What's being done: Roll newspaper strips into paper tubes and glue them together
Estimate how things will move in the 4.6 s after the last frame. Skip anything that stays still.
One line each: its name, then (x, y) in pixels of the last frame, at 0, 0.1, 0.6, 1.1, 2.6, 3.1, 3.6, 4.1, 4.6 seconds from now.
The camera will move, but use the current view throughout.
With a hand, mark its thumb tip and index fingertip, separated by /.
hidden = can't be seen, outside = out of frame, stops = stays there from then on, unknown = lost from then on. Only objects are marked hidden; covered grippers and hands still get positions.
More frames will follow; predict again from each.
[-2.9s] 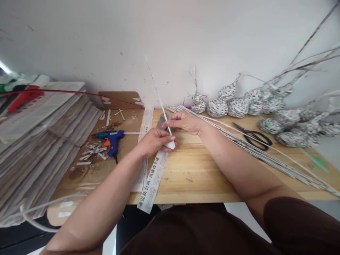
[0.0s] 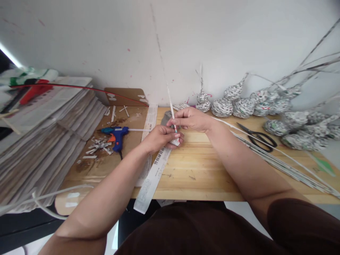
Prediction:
newspaper strip rolled into a thin tube: (171, 103) (170, 104) (171, 101) (170, 102) (168, 93) (168, 96) (170, 92) (168, 91) (169, 89)
right hand: (169, 123)/(172, 126) (169, 122)/(174, 124) (171, 120)/(176, 123) (171, 120)/(171, 124) (176, 105)/(174, 102) (169, 119)/(171, 122) (172, 110)/(173, 117) (175, 123)/(172, 121) (172, 116)/(169, 120)

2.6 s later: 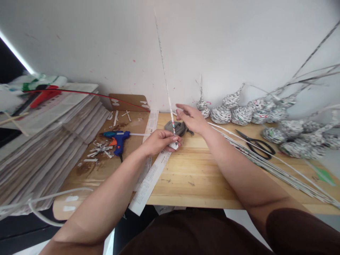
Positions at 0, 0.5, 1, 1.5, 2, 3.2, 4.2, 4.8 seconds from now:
newspaper strip rolled into a thin tube: (169, 101) (169, 103) (171, 100) (169, 99) (171, 97) (176, 89) (177, 86) (183, 85)
left hand: (180, 139)/(181, 141) (182, 140)/(182, 144) (180, 139)/(182, 141) (178, 137)/(181, 139) (180, 140)/(181, 144) (182, 142)/(182, 145) (182, 146)/(183, 145) (183, 147)/(183, 144)
right hand: (177, 112)/(174, 109) (169, 125)/(171, 128) (172, 116)/(174, 122) (175, 129)/(172, 126) (172, 122)/(169, 126) (172, 120)/(175, 125) (175, 118)/(175, 123) (176, 118)/(181, 122)

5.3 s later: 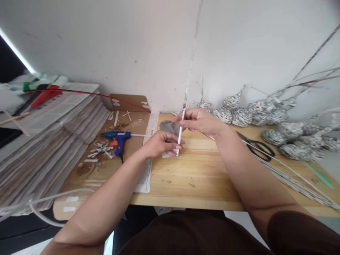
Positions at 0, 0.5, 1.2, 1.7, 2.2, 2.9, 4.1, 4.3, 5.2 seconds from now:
newspaper strip rolled into a thin tube: (188, 84) (205, 76) (256, 135) (230, 161) (205, 152) (190, 145) (192, 170) (182, 155) (190, 165)
left hand: (182, 148)/(184, 143) (177, 142)/(179, 137) (178, 145)/(176, 141) (173, 133)/(172, 123) (159, 118)/(158, 120) (155, 115)/(156, 118) (157, 118)/(158, 119) (158, 119)/(158, 120) (162, 122)/(161, 122)
right hand: (178, 124)/(177, 124) (177, 127)/(176, 126) (200, 142)/(198, 140) (200, 149)/(198, 143) (185, 133)/(177, 138) (181, 142)/(179, 147) (172, 147)/(174, 153) (174, 147)/(174, 153) (160, 124)/(164, 125)

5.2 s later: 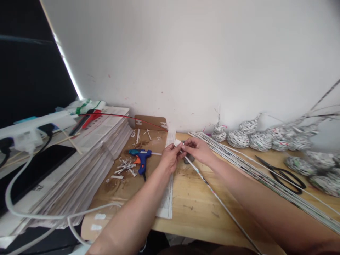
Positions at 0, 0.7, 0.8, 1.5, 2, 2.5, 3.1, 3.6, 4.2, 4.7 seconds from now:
newspaper strip rolled into a thin tube: (212, 191) (213, 191) (213, 192) (216, 196) (206, 175) (216, 196) (215, 192) (214, 192) (216, 201) (224, 205)
left hand: (183, 144)/(181, 144) (183, 144)/(183, 144) (184, 144)/(184, 145) (181, 142)/(183, 145) (180, 142)/(182, 144) (177, 140)/(180, 143) (175, 137)/(178, 142) (168, 135)/(173, 140) (161, 132)/(165, 139) (160, 131)/(164, 138)
right hand: (182, 146)/(184, 147) (183, 141)/(183, 145) (184, 142)/(184, 145) (189, 164)/(192, 162) (191, 165)/(193, 170) (190, 158)/(189, 169) (187, 159)/(187, 167) (188, 164)/(185, 174) (190, 170)/(189, 181) (193, 172)/(190, 184)

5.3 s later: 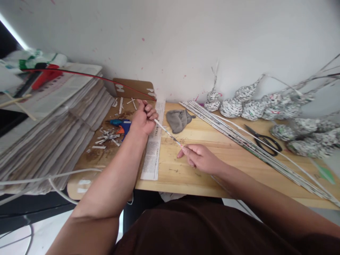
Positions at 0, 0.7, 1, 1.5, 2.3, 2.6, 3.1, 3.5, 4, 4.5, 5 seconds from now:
newspaper strip rolled into a thin tube: (197, 160) (201, 166) (201, 168) (191, 165) (190, 165) (190, 166) (188, 164) (192, 164) (192, 167) (193, 165) (193, 161)
right hand: (182, 148)/(179, 157) (184, 150)/(180, 161) (185, 152)/(180, 163) (166, 138)/(164, 146) (162, 132)/(161, 141) (160, 128)/(159, 138) (160, 128)/(159, 136) (165, 134)/(163, 145) (166, 137)/(163, 147) (167, 135)/(162, 147) (171, 135)/(168, 144)

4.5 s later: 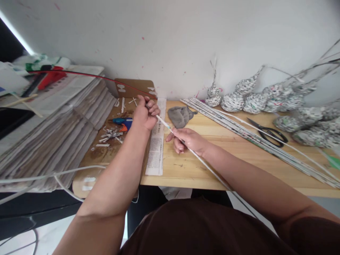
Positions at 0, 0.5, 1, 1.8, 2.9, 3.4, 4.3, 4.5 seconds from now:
newspaper strip rolled into a thin tube: (199, 158) (198, 154) (199, 159) (201, 160) (200, 161) (200, 156) (198, 151) (210, 161)
left hand: (140, 90)/(148, 100) (143, 92)/(150, 101) (143, 93)/(151, 101) (144, 94)/(153, 101) (151, 94)/(157, 102) (140, 90)/(147, 100) (130, 91)/(135, 100) (133, 92)/(137, 101)
right hand: (171, 129)/(166, 141) (175, 129)/(171, 138) (173, 132)/(168, 142) (174, 129)/(171, 138) (174, 123)/(173, 133) (172, 132)/(177, 140) (182, 143)/(186, 148) (192, 144)/(190, 156)

